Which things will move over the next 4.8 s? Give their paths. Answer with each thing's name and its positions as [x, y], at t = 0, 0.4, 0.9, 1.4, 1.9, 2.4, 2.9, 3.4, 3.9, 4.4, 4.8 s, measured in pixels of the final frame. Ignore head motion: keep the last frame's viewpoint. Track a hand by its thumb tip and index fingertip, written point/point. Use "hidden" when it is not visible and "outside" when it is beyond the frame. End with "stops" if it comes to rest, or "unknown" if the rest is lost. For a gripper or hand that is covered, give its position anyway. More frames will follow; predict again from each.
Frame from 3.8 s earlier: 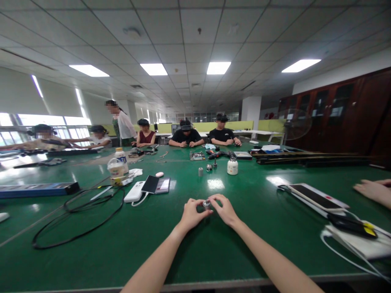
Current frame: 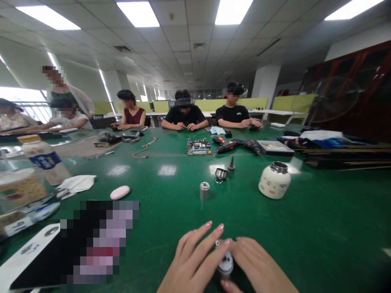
small silver cylindrical motor: [225, 267] [225, 265] [224, 262] [222, 261] [224, 262] [223, 259] [225, 261] [226, 262] [226, 258] [225, 258] [228, 260]
left hand: [221, 277]/[226, 243] [221, 284]/[233, 257] [220, 281]/[234, 261] [224, 284]/[229, 255] outside/[238, 280] [229, 278]/[225, 237] unknown
right hand: [225, 278]/[220, 254] [226, 277]/[223, 262] [225, 279]/[220, 259] [242, 275]/[216, 263] [244, 232]/[235, 225] [242, 222]/[240, 221] [242, 228]/[240, 230] [225, 254]/[218, 248] [226, 279]/[223, 242] [226, 277]/[221, 252] [224, 276]/[219, 250]

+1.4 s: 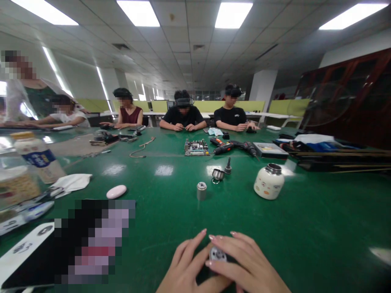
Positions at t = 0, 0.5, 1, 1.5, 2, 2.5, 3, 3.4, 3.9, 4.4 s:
left hand: [219, 281]/[225, 253] outside/[232, 278] [224, 276]/[221, 236] unknown
right hand: [236, 273]/[212, 261] [240, 232]/[230, 224] [237, 222]/[236, 221] [237, 228]/[235, 230] [221, 252]/[213, 246] [221, 277]/[219, 241] [221, 275]/[216, 251] [219, 274]/[215, 249] [230, 272]/[219, 239] [227, 235]/[222, 236]

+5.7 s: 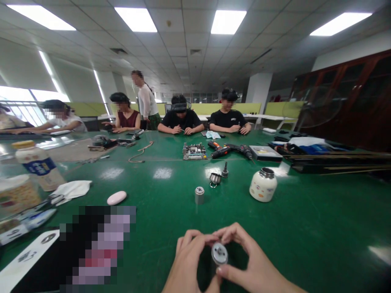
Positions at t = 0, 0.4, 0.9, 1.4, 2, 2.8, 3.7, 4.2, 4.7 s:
left hand: [213, 274]/[219, 245] [217, 250]/[221, 247] [202, 232]/[208, 228] [215, 250]/[221, 246] [221, 264]/[217, 235] [228, 277]/[221, 251] [221, 272]/[219, 247] [212, 240]/[217, 237] [204, 231]/[208, 228]
right hand: [218, 267]/[222, 247] [216, 274]/[215, 255] [217, 275]/[217, 256] [217, 273]/[217, 257] [231, 260]/[220, 237] [231, 227]/[229, 223] [219, 263]/[224, 244] [216, 274]/[220, 255] [216, 276]/[218, 254]

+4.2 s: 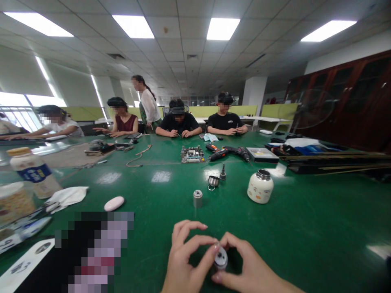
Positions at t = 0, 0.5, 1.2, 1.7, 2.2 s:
left hand: [210, 243]/[215, 240] [202, 235]/[206, 231] [221, 267]/[217, 234] [224, 270]/[217, 251] [226, 275]/[218, 255]
right hand: [214, 278]/[218, 258] [215, 280]/[216, 258] [225, 273]/[214, 243] [224, 246]/[218, 246] [230, 224]/[228, 224]

